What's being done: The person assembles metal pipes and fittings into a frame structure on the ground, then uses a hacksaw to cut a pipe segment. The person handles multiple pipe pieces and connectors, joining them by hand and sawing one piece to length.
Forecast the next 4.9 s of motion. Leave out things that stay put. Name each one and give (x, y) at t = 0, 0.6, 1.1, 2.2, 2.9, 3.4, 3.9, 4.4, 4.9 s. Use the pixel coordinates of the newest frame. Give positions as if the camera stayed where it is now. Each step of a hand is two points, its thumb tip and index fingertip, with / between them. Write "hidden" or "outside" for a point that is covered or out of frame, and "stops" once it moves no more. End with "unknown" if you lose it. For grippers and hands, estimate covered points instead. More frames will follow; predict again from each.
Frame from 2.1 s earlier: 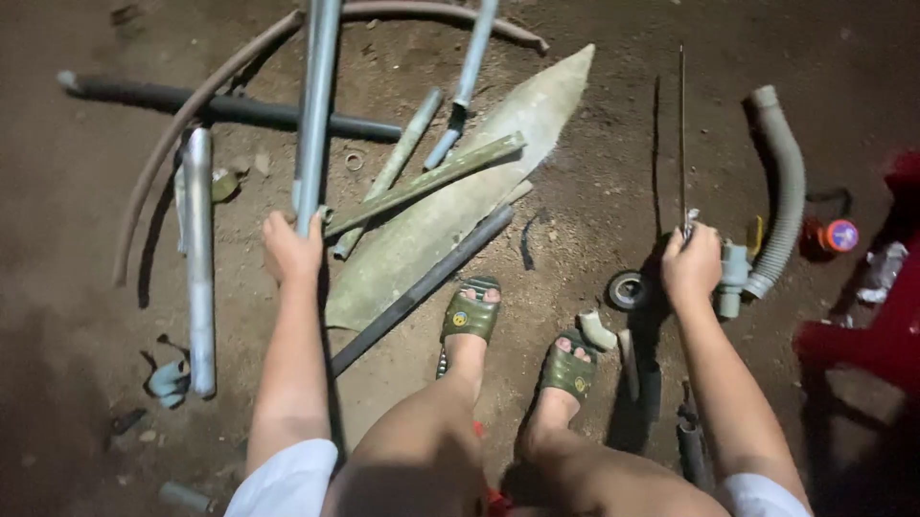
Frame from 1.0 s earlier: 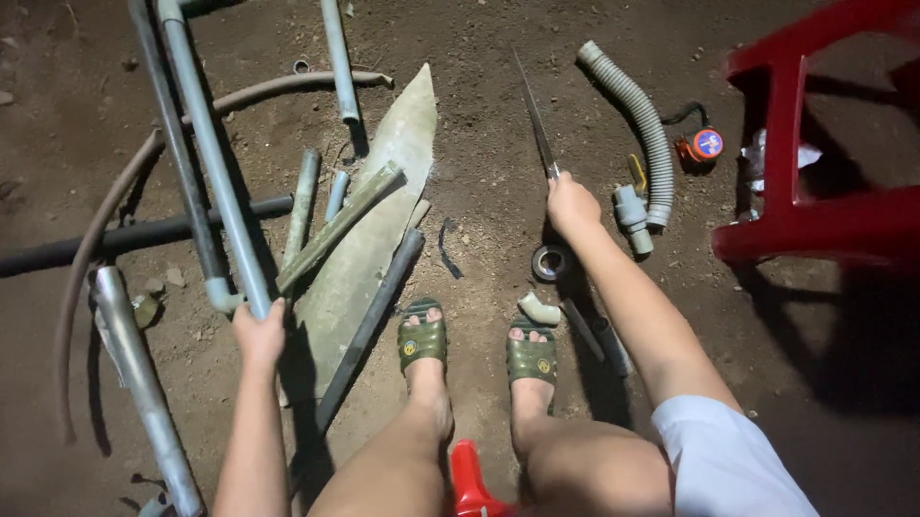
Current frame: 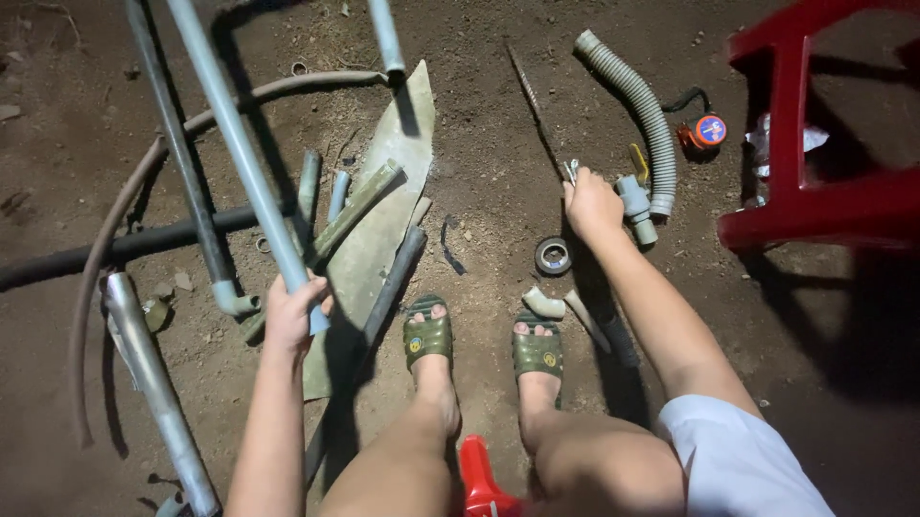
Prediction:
U-shaped gray-blue pipe assembly: (239, 144) (305, 130) (331, 127) (355, 151) (390, 143) (411, 125) (413, 126) (353, 152) (285, 171)
gray corrugated hose: (648, 111) (648, 111) (648, 104) (595, 188) (717, 250) (758, 268) (715, 235) (638, 170) (585, 139)
left hand: (324, 281)/(310, 280) (362, 269)/(353, 267) (372, 220)/(391, 230) (432, 253)/(437, 240) (480, 230)/(476, 222) (525, 215)/(515, 210) (522, 213)/(513, 212) (442, 244)/(441, 251) (346, 289)/(341, 299)
right hand: (566, 184)/(581, 183) (660, 189)/(680, 177) (646, 180)/(681, 170) (478, 258)/(484, 274) (508, 252)/(524, 258) (552, 229)/(558, 253) (553, 238)/(556, 263) (532, 245)/(561, 246) (606, 222)/(604, 228)

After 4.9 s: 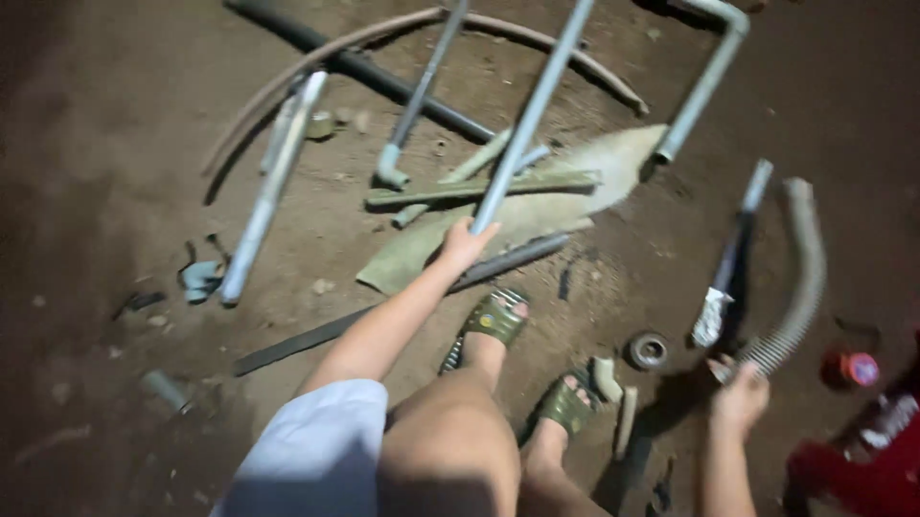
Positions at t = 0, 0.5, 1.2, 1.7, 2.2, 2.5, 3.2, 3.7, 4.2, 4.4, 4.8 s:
U-shaped gray-blue pipe assembly: (536, 103) (514, 76) (503, 85) (503, 85) (521, 92) (548, 86) (602, 149) (715, 246) (720, 288) (748, 302) (774, 307)
gray corrugated hose: (809, 287) (835, 351) (845, 330) (834, 330) (863, 346) (865, 336) (875, 336) stops
long dark pipe with elbow and attached hose: (436, 65) (436, 65) (436, 65) (436, 65) (436, 65) (436, 65) (436, 65) (436, 65) (436, 65) (436, 65) (475, 52)
left hand: (496, 229)/(480, 232) (430, 179)/(419, 182) (363, 176)/(364, 185) (408, 193)/(400, 171) (450, 215)/(433, 193) (475, 231)/(474, 206) (494, 244)/(507, 241) (518, 309)/(528, 309) (462, 200)/(469, 198) (398, 154)/(386, 156) (439, 169)/(416, 173)
right hand: (755, 364)/(743, 366) (803, 365)/(775, 364) (792, 378)/(768, 374) (783, 389)/(812, 405) (815, 388)/(855, 398) (815, 374)/(858, 377) (770, 325)/(807, 306) (746, 220)/(722, 224) (772, 258)/(776, 278) (766, 276)/(767, 292) (778, 280)/(780, 296)

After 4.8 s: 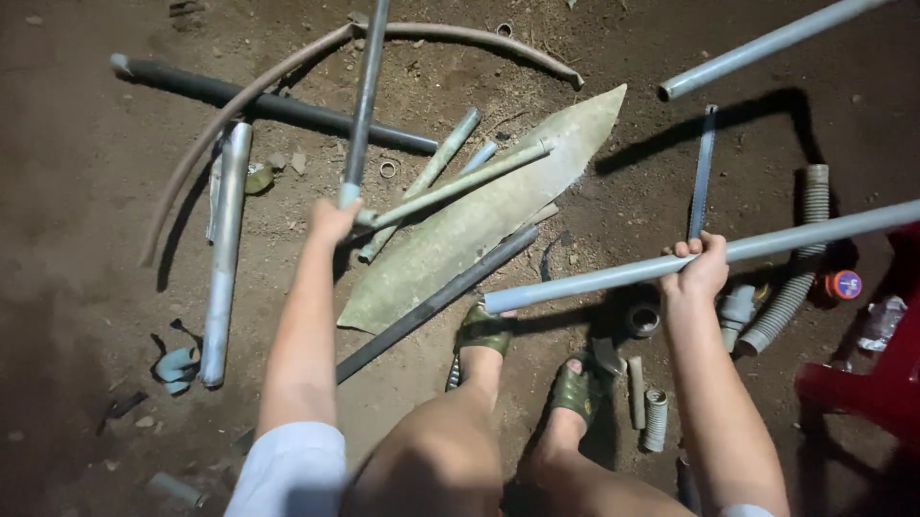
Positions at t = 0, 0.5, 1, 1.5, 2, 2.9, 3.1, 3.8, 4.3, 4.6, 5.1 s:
U-shaped gray-blue pipe assembly: (712, 256) (750, 248) (757, 258) (759, 245) (766, 241) (749, 243) (729, 254) (708, 253) (719, 250) (714, 247) (723, 217)
long dark pipe with elbow and attached hose: (368, 79) (468, 88) (487, 92) (487, 107) (494, 113) (484, 110) (491, 103) (489, 99) (514, 83) (514, 66) (512, 52)
left hand: (364, 204)/(342, 212) (491, 232)/(479, 230) (510, 243)/(497, 235) (512, 260)/(497, 248) (515, 264)/(503, 255) (496, 236)/(489, 246) (500, 233)/(496, 244) (503, 234)/(497, 245) (535, 262)/(510, 237) (532, 256)/(502, 238) (525, 260)/(493, 243)
right hand: (708, 232)/(713, 247) (773, 227)/(771, 234) (777, 235)/(777, 249) (792, 222)/(795, 231) (793, 213)/(790, 216) (772, 216)/(777, 229) (742, 226)/(749, 239) (673, 231)/(669, 244) (666, 224)/(667, 246) (664, 222)/(666, 243) (655, 206)/(659, 223)

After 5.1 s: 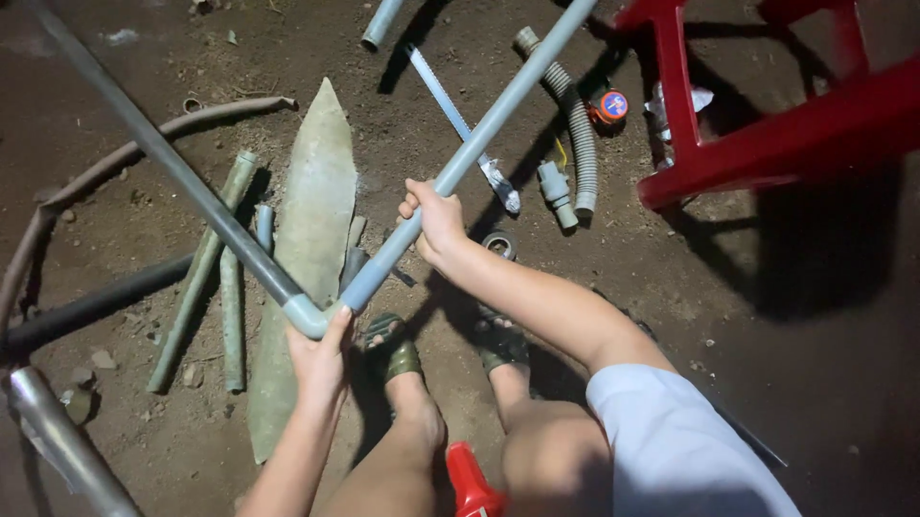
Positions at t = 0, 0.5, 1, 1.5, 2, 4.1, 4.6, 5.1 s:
U-shaped gray-blue pipe assembly: (477, 144) (501, 153) (501, 153) (487, 153) (497, 130) (490, 145) (501, 130) (511, 137)
long dark pipe with elbow and attached hose: (165, 155) (197, 185) (195, 189) (175, 185) (200, 192) hidden hidden (150, 222)
left hand: (346, 307)/(314, 311) (341, 300)/(316, 303) (335, 299)/(316, 306) (313, 284)/(303, 289) (341, 285)/(308, 298) unknown
right hand: (410, 181)/(424, 193) (428, 185)/(442, 198) (431, 181)/(444, 199) (428, 165)/(444, 182) (421, 173)/(436, 184) (431, 174)/(448, 186) (449, 145)/(462, 154) (459, 149)/(466, 157)

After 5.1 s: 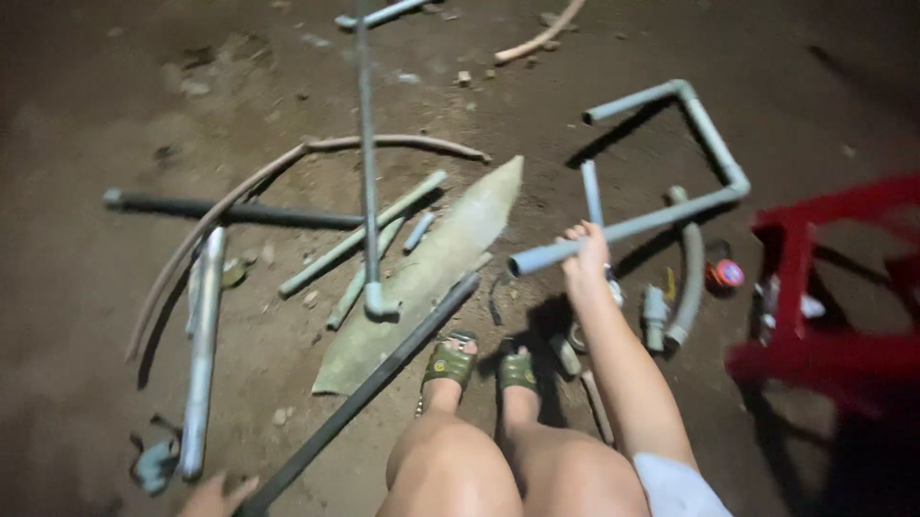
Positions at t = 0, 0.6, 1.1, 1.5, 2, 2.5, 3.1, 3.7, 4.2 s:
U-shaped gray-blue pipe assembly: (630, 227) (562, 199) (522, 218) (527, 217) (536, 204) (525, 199) (542, 93) (454, 202) (423, 218)
long dark pipe with elbow and attached hose: (368, 151) (368, 151) (364, 165) (360, 161) (345, 163) (310, 146) (302, 155) stops
right hand: (585, 217)/(588, 225) (523, 238)/(534, 240) (495, 257)/(505, 256) (500, 255)/(509, 254) (510, 252)/(519, 252) (506, 264)/(514, 261) (518, 137)/(525, 130) (439, 254)/(439, 250) (472, 257)/(471, 261)

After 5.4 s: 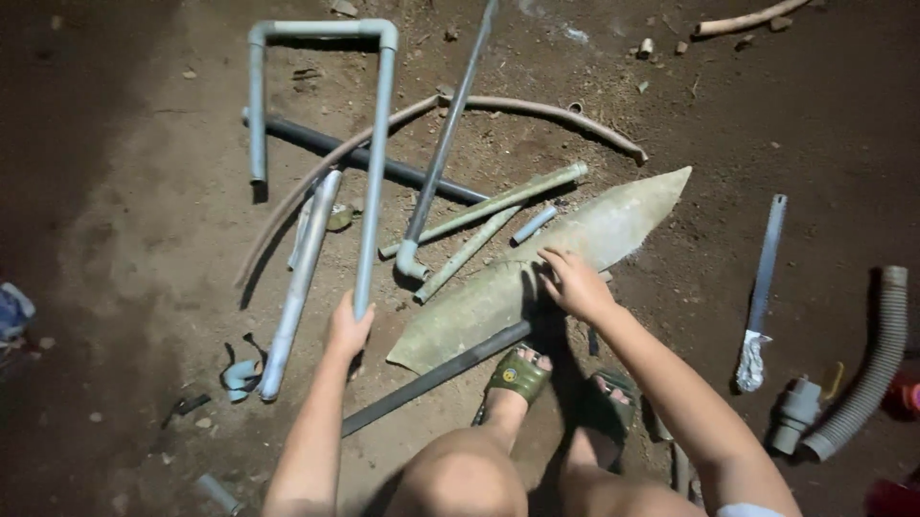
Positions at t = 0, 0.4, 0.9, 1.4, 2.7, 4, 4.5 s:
long dark pipe with elbow and attached hose: (453, 115) (453, 115) (453, 115) (453, 115) (502, 123) hidden hidden
long dirty green pipe: (484, 210) (484, 210) (484, 210) (484, 210) (603, 301) (846, 291) (824, 290)
left hand: (376, 309)/(358, 294) (356, 296)/(337, 290) (311, 294)/(306, 300) (450, 247)/(448, 222) (474, 272)/(438, 234) unknown
right hand: (547, 278)/(541, 251) (591, 296)/(594, 277) (591, 307)/(594, 287) (599, 308)/(600, 288) (702, 386)/(717, 371) (801, 381)/(850, 384) (509, 263)/(490, 252)

